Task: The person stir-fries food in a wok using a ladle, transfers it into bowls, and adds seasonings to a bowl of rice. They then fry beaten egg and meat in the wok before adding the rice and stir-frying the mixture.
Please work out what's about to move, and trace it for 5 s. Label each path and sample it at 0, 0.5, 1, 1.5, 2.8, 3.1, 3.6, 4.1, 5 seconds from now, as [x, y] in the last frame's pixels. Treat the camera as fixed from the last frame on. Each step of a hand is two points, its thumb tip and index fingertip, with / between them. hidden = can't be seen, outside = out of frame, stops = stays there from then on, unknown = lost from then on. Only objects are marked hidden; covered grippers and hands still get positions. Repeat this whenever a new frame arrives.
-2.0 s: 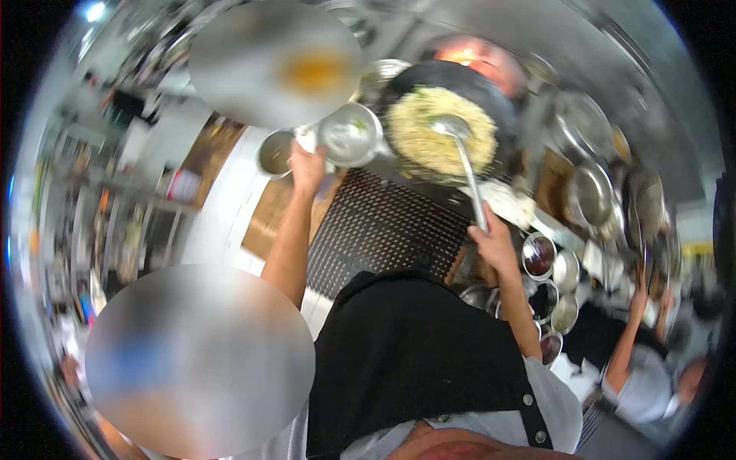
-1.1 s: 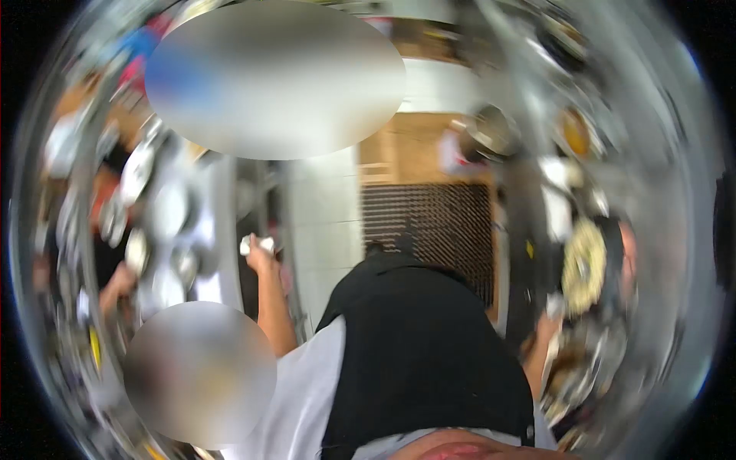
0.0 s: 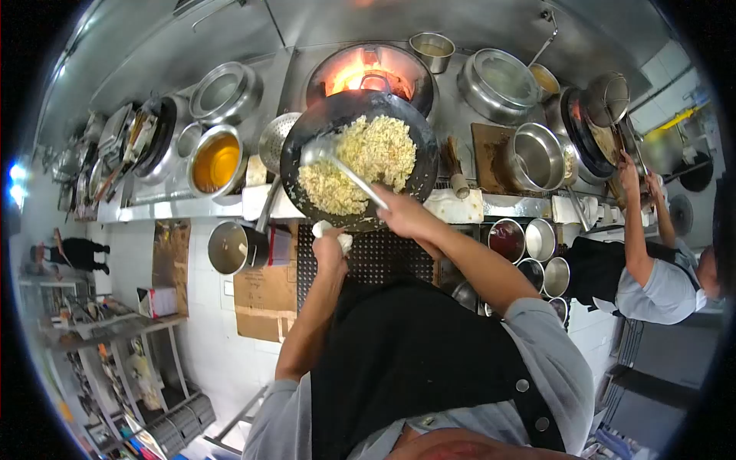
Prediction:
black wok: [359, 159] [375, 97] [374, 103] [355, 86] [327, 62] [327, 62] [327, 62] [327, 76] [333, 82]
steel ladle with wooden handle: [354, 178] [382, 139] [400, 166] [376, 133] [377, 33] [372, 25] [334, 37] [345, 57] [342, 67]
white cloth: [332, 235] [329, 146] [332, 131] [325, 149] [294, 195] [275, 220] [321, 142] [328, 141] [327, 148]
left hand: [341, 224]/[340, 224] [333, 131]/[337, 132] [342, 121]/[346, 124] [333, 146]/[334, 142] [301, 187]/[304, 186] [281, 213]/[282, 211] [315, 125]/[329, 134] [329, 133]/[331, 134] [332, 140]/[332, 141]
right hand: [381, 209]/[375, 182] [387, 192]/[401, 165] [395, 205]/[407, 189] [381, 166]/[391, 146] outside outside [337, 4]/[342, 17] [342, 25]/[347, 38] [356, 26]/[358, 41]

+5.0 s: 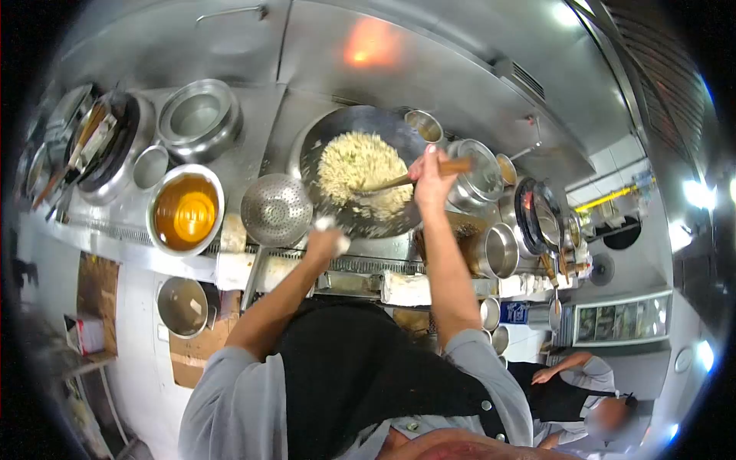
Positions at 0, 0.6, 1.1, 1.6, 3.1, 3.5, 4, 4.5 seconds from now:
black wok: [363, 171] [373, 160] [374, 158] [361, 163] [427, 200] hidden hidden hidden
steel ladle with wooden handle: [405, 179] [453, 164] [424, 141] [393, 159] hidden hidden hidden hidden
white cloth: [332, 233] [336, 211] [334, 213] [331, 219] [312, 349] [342, 380] [373, 408] [406, 433]
left hand: [341, 228]/[338, 226] [342, 204]/[341, 202] [340, 208]/[338, 206] [336, 213]/[335, 213] [312, 353]/[316, 346] [331, 390]/[333, 383] [367, 413]/[371, 408] [404, 440]/[405, 433]
right hand: [435, 143]/[429, 158] [492, 139]/[480, 156] [420, 109]/[422, 123] [396, 124]/[398, 143] [380, 441]/[375, 440] outside outside outside

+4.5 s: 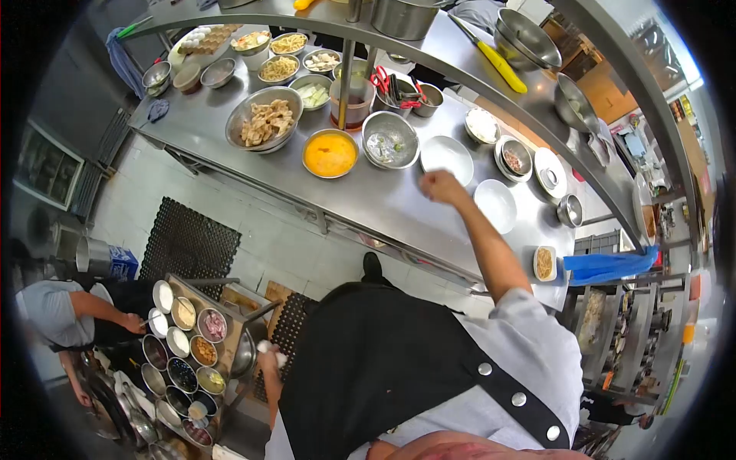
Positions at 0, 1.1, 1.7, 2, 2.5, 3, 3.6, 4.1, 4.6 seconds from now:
white cloth: [271, 352] [289, 304] [285, 199] [302, 169] [296, 176] stops
small metal fork: hidden hidden [369, 148] [341, 158] [344, 180] [344, 178] [345, 178] [341, 175] [336, 179]
left hand: [277, 344]/[272, 344] [296, 297]/[287, 296] [292, 190]/[289, 188] [307, 166]/[301, 160] [305, 176]/[296, 170] [304, 175]/[296, 168] [303, 172]/[295, 164] stops
right hand: [422, 181]/[424, 187] [387, 81]/[392, 76] [377, 150]/[370, 147] [354, 162]/[360, 167] [351, 180]/[350, 188] [348, 178]/[349, 186] [350, 179]/[351, 187] [349, 172]/[346, 182] [347, 176]/[344, 184]

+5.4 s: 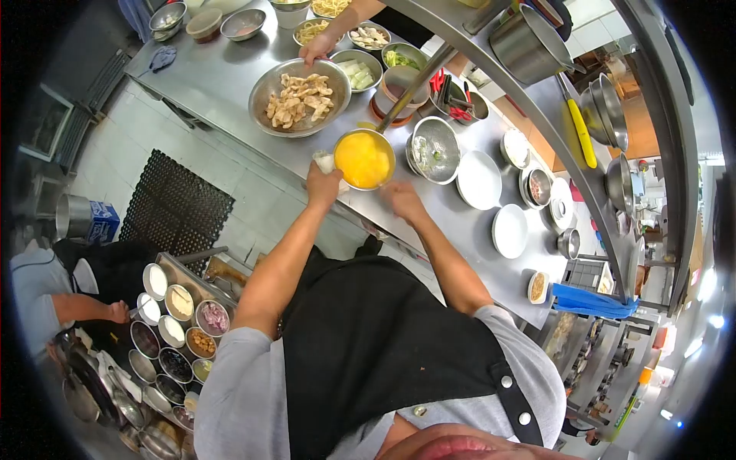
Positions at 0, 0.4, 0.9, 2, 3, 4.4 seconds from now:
white cloth: [327, 166] [328, 165] [339, 175] [333, 428] outside outside
steel bowl of beaten egg: [363, 159] [367, 159] [395, 162] [376, 212] hidden hidden
small metal fork: [377, 183] [380, 182] [392, 168] hidden hidden hidden
left hand: [337, 169]/[326, 155] [341, 168]/[328, 155] [355, 173]/[340, 160] [336, 422]/[335, 423] outside outside
right hand: [389, 181]/[385, 187] [391, 181]/[388, 188] [397, 178]/[395, 186] [364, 356]/[360, 344] outside outside

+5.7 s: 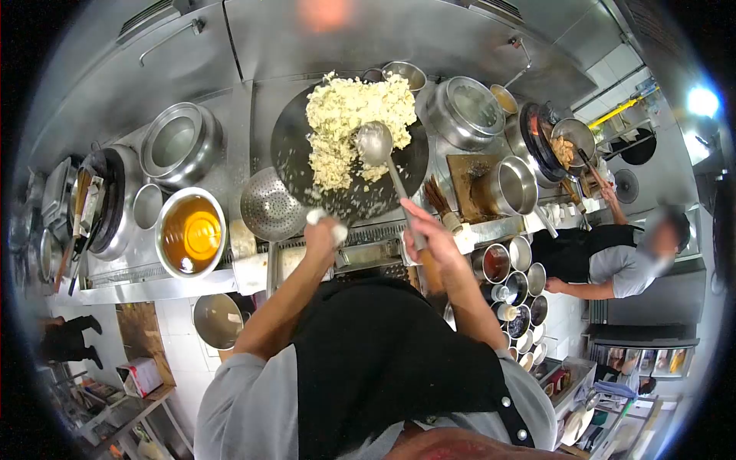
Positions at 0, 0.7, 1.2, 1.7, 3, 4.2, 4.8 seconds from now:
black wok: [350, 152] [344, 124] [346, 124] [340, 161] [342, 152] [371, 139] [364, 146]
steel ladle with wooden handle: [400, 193] [381, 109] [385, 84] [417, 89] [389, 227] [408, 174] [418, 169]
white cloth: [328, 224] [282, 290] [324, 200] [322, 239] [320, 216] [332, 219] [333, 226]
left hand: [334, 211]/[334, 207] [290, 284]/[285, 275] [310, 181]/[328, 190] [330, 224]/[328, 218] [330, 213]/[332, 208] [337, 210]/[338, 209] [338, 217]/[337, 213]
right hand: [415, 213]/[406, 198] [386, 66]/[391, 81] [389, 41]/[389, 61] [452, 6]/[449, 29] [416, 272]/[417, 233] [433, 206]/[423, 181] [435, 213]/[437, 180]

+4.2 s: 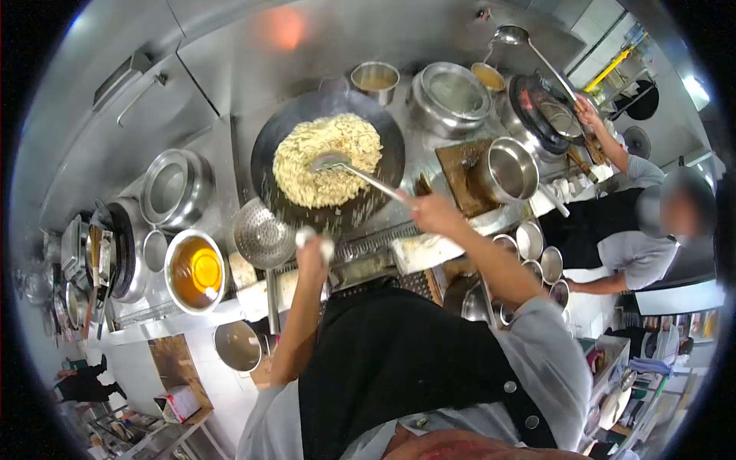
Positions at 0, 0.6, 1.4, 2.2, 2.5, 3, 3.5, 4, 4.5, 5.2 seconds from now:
black wok: [328, 160] [320, 170] [303, 163] [322, 185] [323, 239] [420, 429] outside outside outside outside
steel ladle with wooden handle: [379, 185] [381, 181] [366, 235] [348, 247] [364, 318] outside outside outside outside outside
white cloth: [315, 242] [316, 249] [305, 215] [289, 247] [283, 292] [308, 397] outside outside outside outside
left hand: [318, 232]/[319, 231] [319, 239]/[319, 236] [309, 205]/[312, 208] [298, 243]/[297, 244] [291, 287]/[291, 288] [318, 399]/[317, 400] outside outside outside outside
right hand: [412, 214]/[396, 189] [408, 224]/[404, 189] [395, 276]/[389, 245] [352, 250]/[349, 241] [368, 343]/[366, 316] outside outside outside outside outside

